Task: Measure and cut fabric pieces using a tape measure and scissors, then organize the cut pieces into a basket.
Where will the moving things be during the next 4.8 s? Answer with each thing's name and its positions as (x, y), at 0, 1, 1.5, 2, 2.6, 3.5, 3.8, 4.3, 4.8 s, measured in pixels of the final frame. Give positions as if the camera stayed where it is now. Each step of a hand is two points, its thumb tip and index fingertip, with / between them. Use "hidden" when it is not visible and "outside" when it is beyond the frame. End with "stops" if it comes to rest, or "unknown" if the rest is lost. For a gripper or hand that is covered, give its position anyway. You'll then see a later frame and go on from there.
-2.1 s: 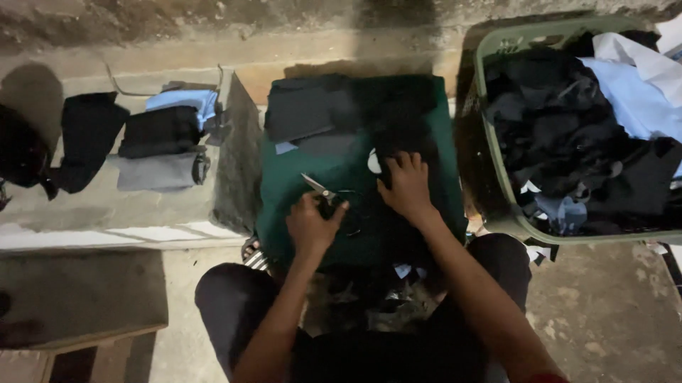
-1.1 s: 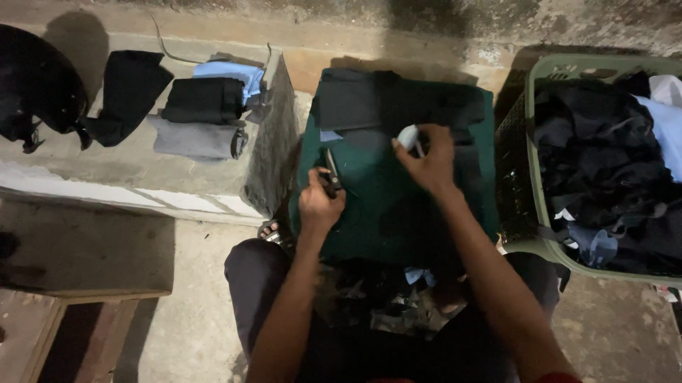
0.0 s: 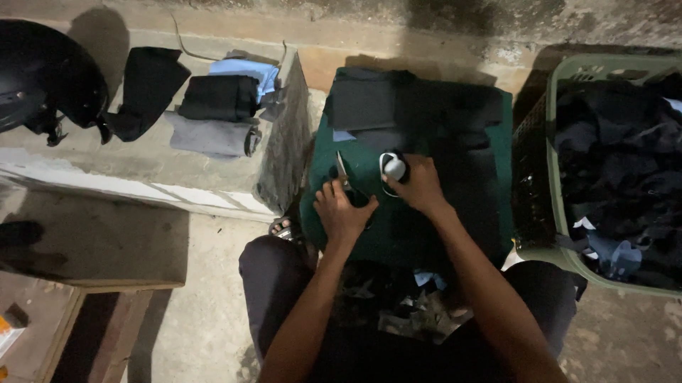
round white tape measure: (394, 167) (387, 160) (353, 119) (375, 158) stops
stack of black cut fabric pieces: (467, 202) (473, 201) (473, 202) (478, 200) (491, 206) (497, 198) (509, 210) (509, 218) (525, 220)
left hand: (376, 198)/(344, 184) (396, 169)/(375, 155) (367, 129)/(343, 117) (425, 173)/(407, 158) (496, 199)/(464, 180) (500, 167)/(494, 133) (473, 216)/(480, 197) (457, 270)/(460, 259) (457, 339)/(458, 309)
right hand: (386, 176)/(398, 160) (482, 173)/(497, 177) (479, 172)/(494, 180) (473, 170)/(490, 166) (484, 176)/(493, 153) (489, 211)/(491, 191) (473, 192)/(481, 180) (525, 205)/(539, 212) (542, 169)/(537, 153)

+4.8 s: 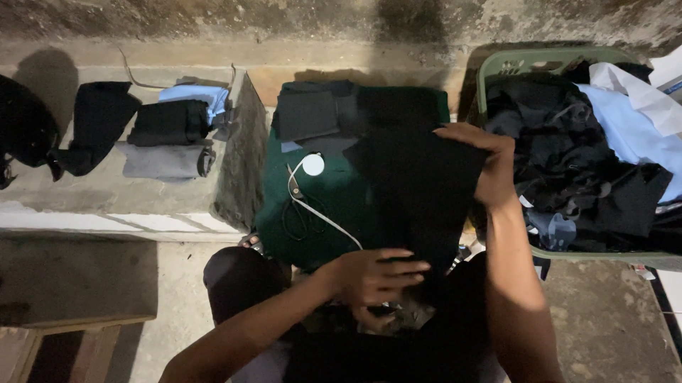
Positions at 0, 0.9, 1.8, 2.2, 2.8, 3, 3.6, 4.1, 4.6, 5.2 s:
stack of black cut fabric pieces: (421, 197) (401, 158) (430, 163) (438, 171) (426, 156) (422, 154) (403, 113) (397, 95) (391, 95) (399, 171)
left hand: (396, 320)/(398, 293) (404, 196)/(355, 155) (460, 189)/(423, 124) (446, 176)/(433, 127) (424, 163)/(405, 127) (411, 156)/(399, 121) (378, 125)/(378, 91) (362, 113)/(377, 70) (352, 114)/(372, 73) (383, 133)/(388, 136)
right hand: (443, 152)/(437, 139) (444, 151)/(426, 115) (451, 151)/(427, 131) (456, 145)/(433, 131) (446, 147)/(418, 130) (440, 139)/(418, 125) (430, 153)/(419, 114) (412, 159)/(408, 133) (391, 166)/(400, 146) (449, 170)/(454, 125)

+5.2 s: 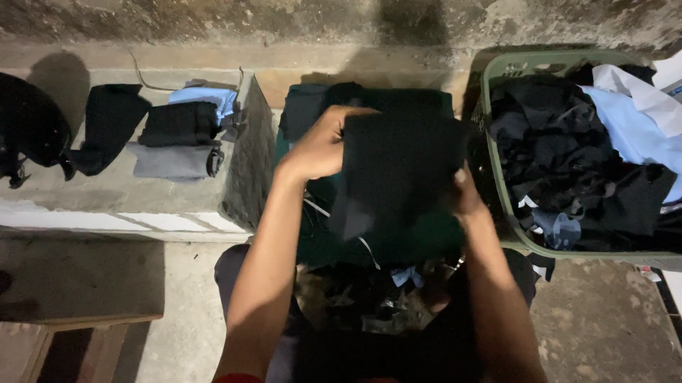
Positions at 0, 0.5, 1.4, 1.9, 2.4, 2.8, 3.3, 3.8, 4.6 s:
stack of black cut fabric pieces: (403, 172) (397, 188) (408, 217) (380, 221) (322, 237) (226, 246) (146, 201) (168, 193) (179, 192)
left hand: (387, 134)/(393, 138) (346, 162)/(359, 170) (389, 205)/(390, 182) (390, 212)/(393, 194) (274, 282)/(295, 267) (256, 243)/(247, 236) (146, 189)/(153, 205) (171, 193)/(172, 213) (212, 189)/(171, 174)
right hand: (452, 172)/(457, 127) (403, 189)/(422, 166) (463, 235)/(416, 182) (391, 262)/(374, 191) (318, 231)/(333, 222) (238, 226)/(258, 215) (231, 200)/(243, 189) (301, 206)/(302, 197) (381, 185)/(386, 185)

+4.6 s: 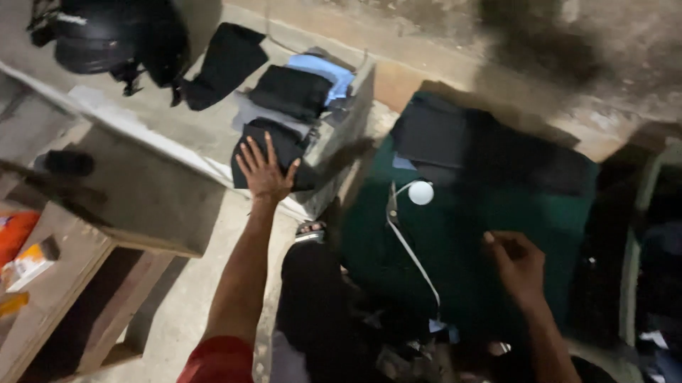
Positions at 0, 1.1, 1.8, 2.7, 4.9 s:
left hand: (299, 162)/(267, 134) (421, 239)/(403, 191) (417, 226)/(398, 187) (423, 224)/(427, 204) outside
right hand: (488, 236)/(491, 236) (672, 349)/(676, 355) outside outside unknown

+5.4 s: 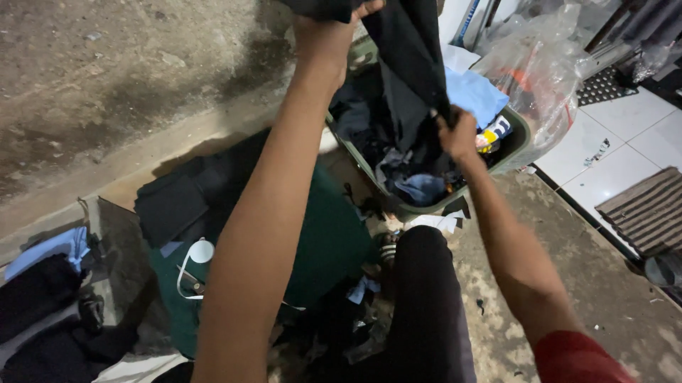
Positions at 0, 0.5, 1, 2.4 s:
long black fabric piece: (410, 69) (367, 9) (172, 191) (217, 274)
left hand: (330, 63)/(315, 30) outside outside/(21, 165) (157, 291)/(162, 311)
right hand: (439, 113)/(443, 105) (493, 20)/(497, 32) (325, 162)/(307, 148) (281, 304)/(287, 271)

